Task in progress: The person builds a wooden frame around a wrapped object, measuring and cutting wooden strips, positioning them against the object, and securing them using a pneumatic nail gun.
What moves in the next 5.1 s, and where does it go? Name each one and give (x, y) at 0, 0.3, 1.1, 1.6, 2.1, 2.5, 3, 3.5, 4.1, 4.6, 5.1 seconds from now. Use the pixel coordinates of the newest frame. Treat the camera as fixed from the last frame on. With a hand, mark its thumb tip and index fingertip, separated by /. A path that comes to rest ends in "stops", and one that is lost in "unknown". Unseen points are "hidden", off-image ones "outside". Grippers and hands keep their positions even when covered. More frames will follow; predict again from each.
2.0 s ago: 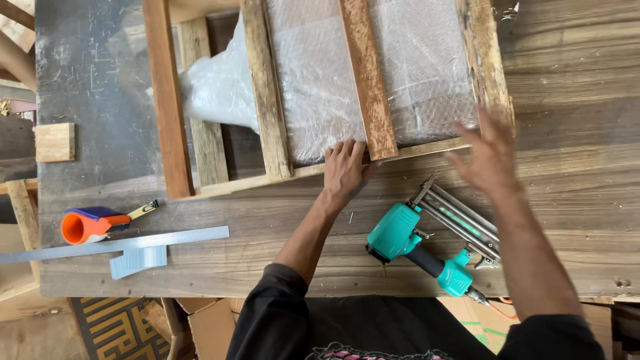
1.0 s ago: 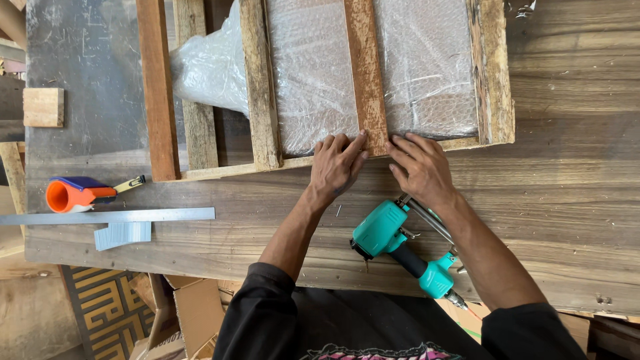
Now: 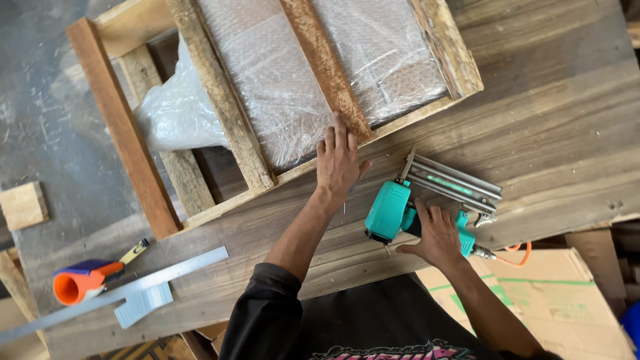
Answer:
wooden crate with bubble-wrapped object: (280, 80) (280, 80) (280, 80) (280, 80) (280, 80) (280, 80) (280, 80) (280, 80) (291, 87) (263, 102) (263, 102)
teal pneumatic nail gun: (420, 210) (424, 211) (459, 131) (442, 109) (443, 107) (443, 106) (451, 104) (454, 154) (381, 174) (330, 161) (368, 171)
left hand: (371, 162)/(348, 133) (367, 163)/(347, 133) (365, 162)/(346, 134) (370, 163)/(344, 127) (367, 164)/(344, 127) (360, 157)/(343, 126) (365, 172)/(343, 125) (357, 153)/(344, 123) (267, 195)/(250, 185) (262, 202)/(242, 182) (262, 198)/(238, 179)
right hand: (398, 251)/(417, 201) (415, 241)/(421, 200) (464, 169)/(449, 127) (445, 139)/(461, 132) (443, 141)/(458, 136) (440, 138)/(472, 136) (445, 140)/(428, 83) (458, 186)/(462, 171) (379, 211)/(377, 189) (320, 201)/(320, 177) (349, 217)/(349, 182)

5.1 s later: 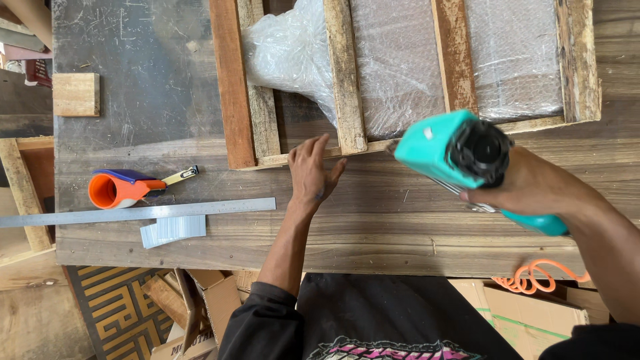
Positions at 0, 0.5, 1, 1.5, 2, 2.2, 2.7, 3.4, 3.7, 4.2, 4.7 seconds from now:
wooden crate with bubble-wrapped object: (400, 65) (416, 71) (441, 63) (452, 61) (435, 45) (399, 55) (388, 51) (388, 1) stops
teal pneumatic nail gun: (470, 165) (490, 192) (497, 184) (535, 163) stops
small square wooden block: (76, 94) (76, 94) (76, 94) (76, 94) (76, 94) (76, 94) (76, 94) (76, 94) (76, 94) (76, 94) (88, 88)
left hand: (345, 160)/(327, 134) (363, 160)/(342, 157) (430, 164)/(409, 161) (322, 157)/(281, 154) (336, 162)/(332, 170) (421, 165)/(401, 170) (374, 157)/(356, 163) (336, 161)/(331, 162) (191, 191)/(183, 194) (92, 135)/(67, 137) (126, 104)/(92, 95)
right hand: (464, 200)/(465, 167) (487, 213)/(490, 180) (480, 214)/(497, 174) (494, 175)/(517, 136) (437, 151)/(478, 104) (480, 89)/(509, 63) (440, 171)/(442, 137) (366, 163)/(373, 134) (239, 177)/(230, 152) (140, 141)/(138, 117) (117, 104)/(130, 91)

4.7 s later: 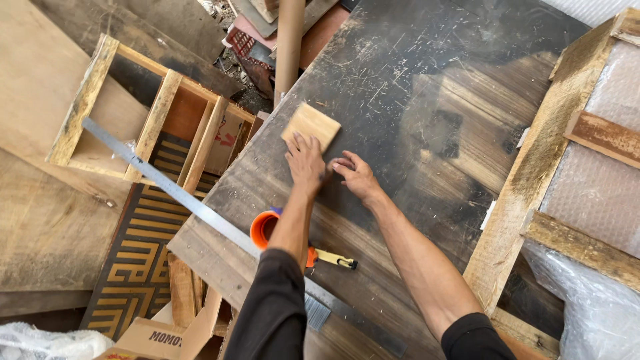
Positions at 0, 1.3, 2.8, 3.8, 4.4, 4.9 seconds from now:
small square wooden block: (311, 128) outside outside outside outside outside
left hand: (333, 164)/(312, 138) outside outside outside outside outside
right hand: (332, 165)/(343, 153) outside outside outside outside outside

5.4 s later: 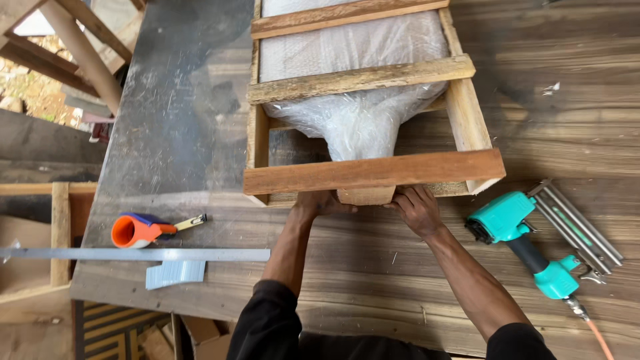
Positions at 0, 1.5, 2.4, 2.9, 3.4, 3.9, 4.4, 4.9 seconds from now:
wooden crate with bubble-wrapped object: (360, 75) (360, 75) (360, 75) (360, 75) (360, 75) (360, 75) (350, 100) (360, 107)
small square wooden block: (365, 195) (365, 211) hidden hidden hidden hidden hidden hidden
left hand: (363, 203)/(339, 198) (353, 213)/(345, 191) (360, 214)/(353, 204) (352, 222)/(339, 216) (346, 210)/(344, 178) stops
right hand: (386, 201)/(397, 200) (378, 209)/(386, 203) (379, 213)/(388, 200) (381, 212)/(392, 198) (371, 207)/(369, 180) (371, 207)/(369, 179) (380, 210)/(378, 183) (384, 212)/(377, 181)

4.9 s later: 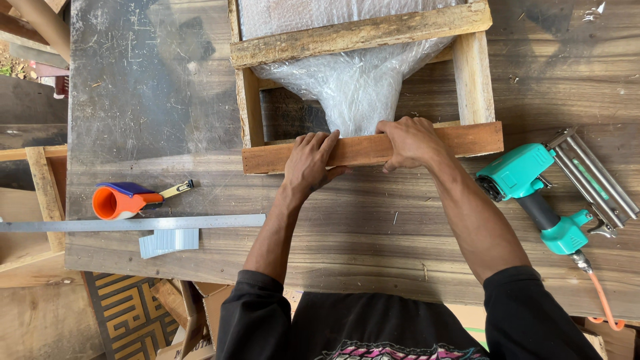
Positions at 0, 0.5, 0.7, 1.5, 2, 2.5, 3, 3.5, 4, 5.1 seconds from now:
wooden crate with bubble-wrapped object: (362, 48) (362, 50) (362, 54) (362, 62) (345, 56) stops
teal pneumatic nail gun: (546, 192) (546, 192) (546, 192) (546, 192) (542, 188) (570, 204) (607, 214) (540, 190) (551, 192) (557, 192)
left hand: (344, 171)/(338, 133) (345, 171)/(338, 137) (346, 172)/(338, 136) (379, 179)/(360, 144) (480, 215)/(474, 189) (554, 214)/(515, 170) (579, 213)/(585, 123) (517, 178)/(497, 95) (533, 186)/(513, 98) (488, 207)/(472, 167)
right hand: (386, 171)/(379, 137) (391, 168)/(384, 143) (390, 166)/(385, 142) (441, 178)/(454, 150) (511, 227)/(548, 188) (549, 234)/(555, 215) (568, 247)/(587, 232) (510, 216)/(543, 224) (520, 220)/(537, 215) (515, 219)/(533, 205)

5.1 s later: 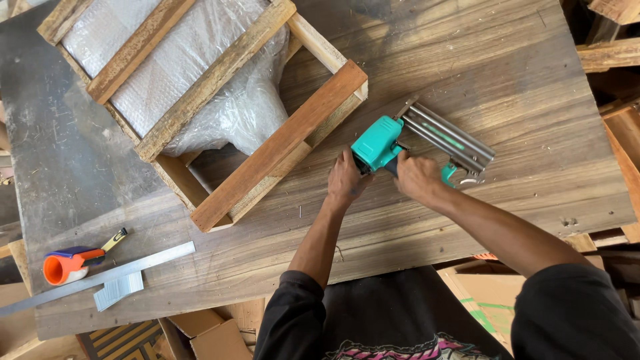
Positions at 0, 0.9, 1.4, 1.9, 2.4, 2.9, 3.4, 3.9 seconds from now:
wooden crate with bubble-wrapped object: (205, 85) (214, 78) (226, 41) outside (166, 71) (181, 71) (187, 86) (198, 101)
teal pneumatic nail gun: (410, 148) (387, 168) stops
small square wooden block: (290, 162) (289, 162) (301, 160) (276, 165) (249, 171) (244, 194) hidden hidden
left hand: (372, 178)/(348, 148) (246, 195)/(202, 197) (244, 190)/(200, 181) (288, 147)/(273, 125) (151, 163)/(156, 157) (193, 208)/(201, 207) (223, 214)/(233, 221) (243, 202)/(236, 202)
right hand: (396, 182)/(407, 165) (302, 113)/(321, 107) (332, 96)/(350, 95) (285, 77)/(307, 76) (202, 207)/(181, 195) (240, 195)/(240, 140) (235, 199)/(240, 150) (265, 179)/(282, 142)

